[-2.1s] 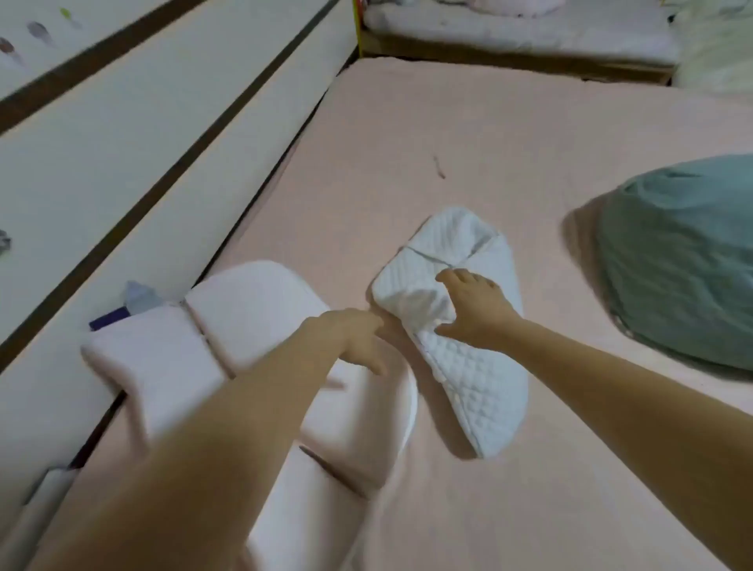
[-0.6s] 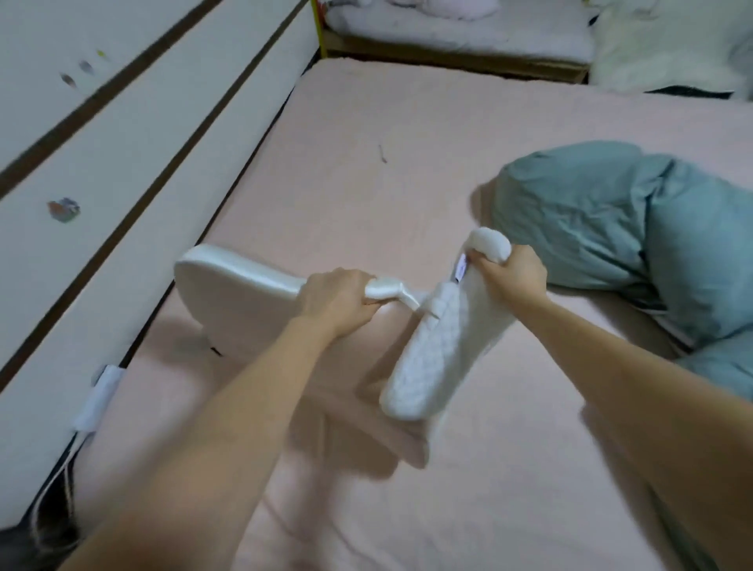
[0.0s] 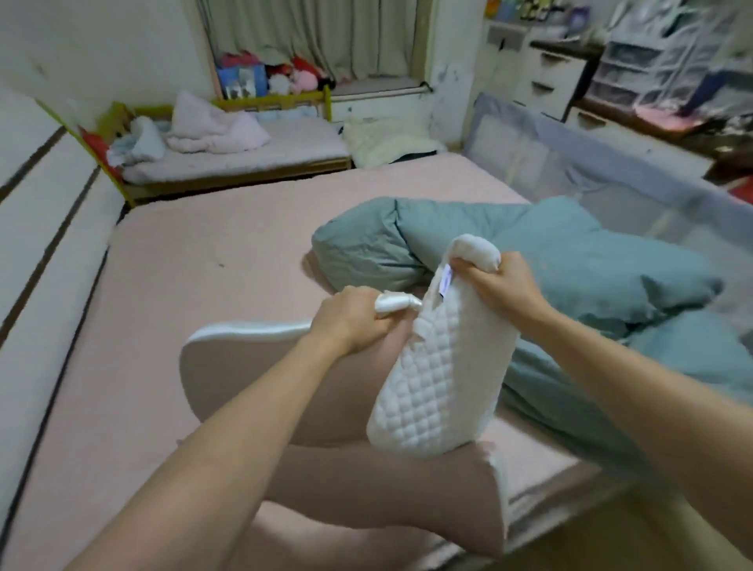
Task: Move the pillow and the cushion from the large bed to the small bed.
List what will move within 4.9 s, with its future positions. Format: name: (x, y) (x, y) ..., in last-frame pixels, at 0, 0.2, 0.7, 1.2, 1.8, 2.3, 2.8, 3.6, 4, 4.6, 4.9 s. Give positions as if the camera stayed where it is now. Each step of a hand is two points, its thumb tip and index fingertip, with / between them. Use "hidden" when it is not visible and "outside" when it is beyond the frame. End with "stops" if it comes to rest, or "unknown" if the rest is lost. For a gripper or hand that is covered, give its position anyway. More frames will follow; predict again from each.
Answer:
white quilted pillow: (447, 353) (526, 402) outside outside outside outside outside outside (693, 71) (593, 55) (551, 47)
pink contoured cushion: (341, 424) (405, 421) outside outside outside outside outside outside (693, 86) (589, 66) (543, 66)
left hand: (407, 313)/(382, 317) (485, 331)/(473, 324) outside outside outside outside outside outside/(745, 100) (667, 69)/(658, 74) (573, 49)/(568, 56) (530, 49)/(525, 55)
right hand: (453, 259)/(469, 286) (600, 315)/(608, 351) outside outside outside outside outside outside (680, 43)/(675, 47) (581, 30)/(577, 37) (542, 26)/(542, 34)

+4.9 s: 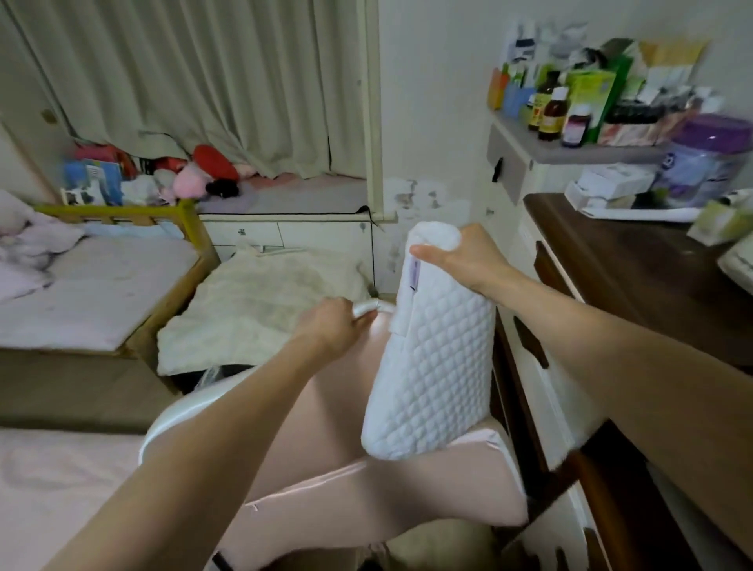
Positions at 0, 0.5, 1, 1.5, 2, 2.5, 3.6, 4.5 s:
white quilted pillow: (432, 347) (399, 206) (352, 170) (312, 135) (313, 159) (308, 186) (333, 206) (333, 206)
pink contoured cushion: (335, 447) (341, 253) (326, 185) (293, 151) (290, 131) (285, 134) (264, 116) (299, 143)
left hand: (372, 309)/(348, 327) (337, 197)/(325, 211) (301, 171)/(291, 181) (251, 153)/(245, 161) (251, 149)/(247, 156) (258, 155)/(253, 159) (254, 114)/(249, 116) (287, 177)/(287, 178)
right hand: (411, 246)/(435, 262) (391, 140)/(407, 147) (349, 119)/(358, 128) (309, 92)/(317, 101) (292, 116)/(298, 124) (302, 187)/(302, 186) (268, 117)/(269, 121) (324, 163)/(325, 168)

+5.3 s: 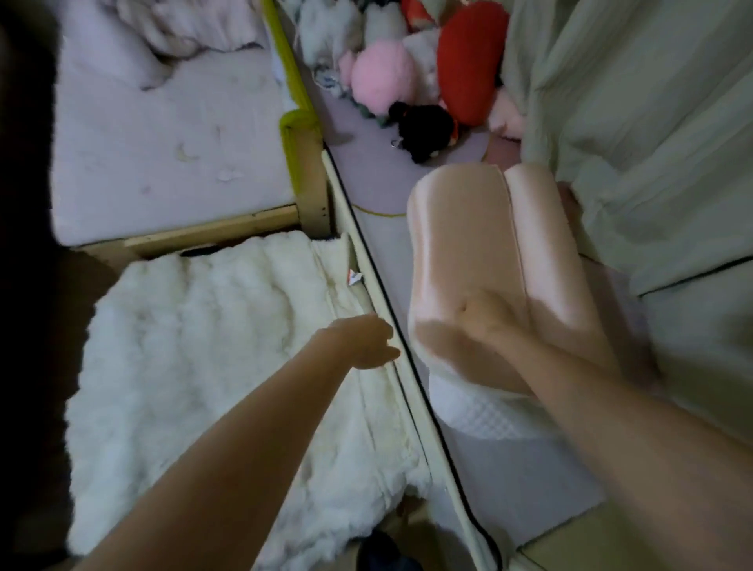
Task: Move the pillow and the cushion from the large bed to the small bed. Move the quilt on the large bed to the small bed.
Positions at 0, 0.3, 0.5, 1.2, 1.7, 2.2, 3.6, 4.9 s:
pink contoured cushion: (500, 277) (482, 276) stops
left hand: (401, 346)/(392, 326) (31, 482)/(40, 446) outside unknown
right hand: (461, 310)/(462, 310) (131, 393)/(152, 384) outside unknown

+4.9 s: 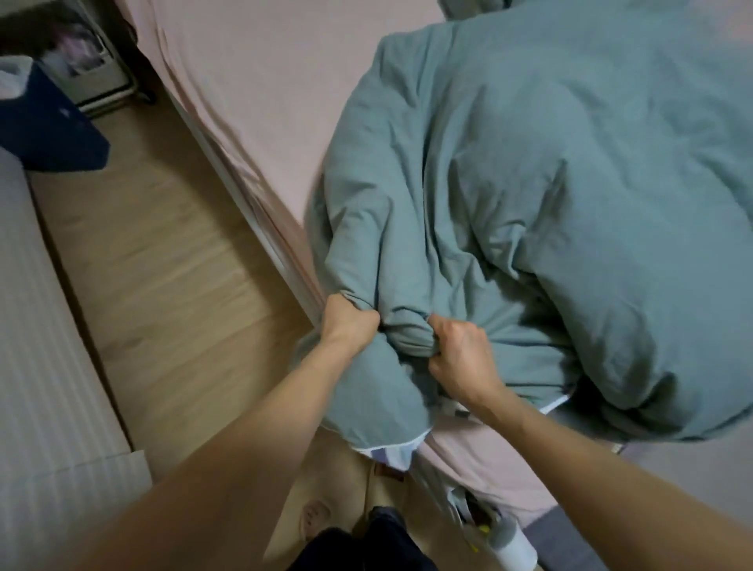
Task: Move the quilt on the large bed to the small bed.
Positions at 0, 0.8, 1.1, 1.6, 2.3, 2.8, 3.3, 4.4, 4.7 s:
teal quilt with striped underside: (529, 235) (634, 8) outside (626, 39) (654, 62) (619, 13) (602, 3) (607, 24) outside
left hand: (368, 319)/(370, 309) outside (563, 53)/outside (591, 3)/(585, 19) (643, 36)/(659, 42) outside outside outside outside
right hand: (439, 348)/(431, 340) (556, 38)/(534, 29) outside (640, 14)/(652, 19) (698, 77)/(702, 84) outside outside (632, 17)/(631, 24) outside

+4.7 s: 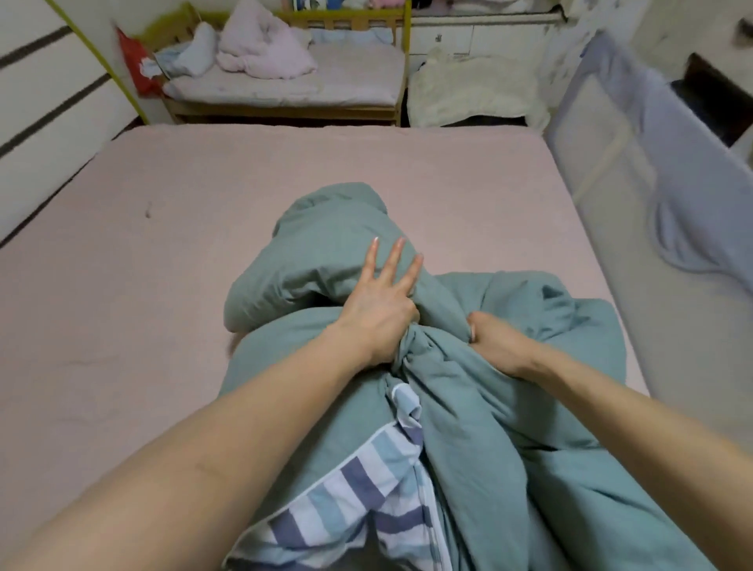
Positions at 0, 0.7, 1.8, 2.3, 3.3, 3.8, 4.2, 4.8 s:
teal quilt with striped underside: (435, 353) (388, 341) (382, 335) (409, 368) (460, 527) hidden hidden hidden
left hand: (410, 324)/(406, 318) (362, 372)/(357, 351) (374, 354)/(373, 337) (377, 384)/(371, 357) (330, 519)/(363, 451) unknown
right hand: (443, 349)/(461, 356) (379, 274)/(377, 253) (374, 263)/(368, 246) (437, 333)/(403, 324) (475, 492)/(451, 437) unknown

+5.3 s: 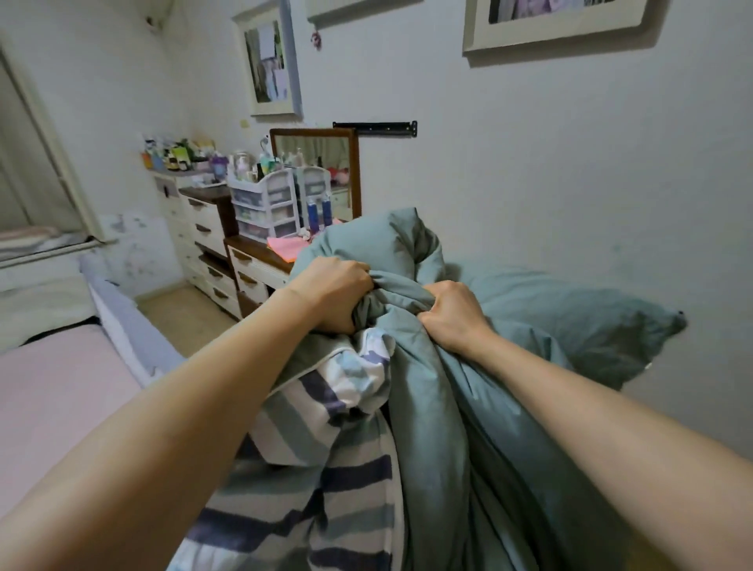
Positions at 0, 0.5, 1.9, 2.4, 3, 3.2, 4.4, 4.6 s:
teal quilt with striped underside: (424, 377) (368, 282) (163, 178) (111, 165) (71, 154) (49, 157) (0, 250) (12, 271)
left hand: (361, 320)/(364, 299) (322, 253)/(317, 240) (122, 152)/(121, 150) (74, 142)/(71, 139) (40, 135)/(37, 134) (17, 140)/(13, 138) outside outside
right hand: (416, 313)/(434, 318) (357, 249)/(369, 249) (154, 156)/(159, 157) (101, 142)/(104, 143) (62, 136)/(66, 137) (39, 140)/(41, 140) outside (1, 266)/(0, 268)

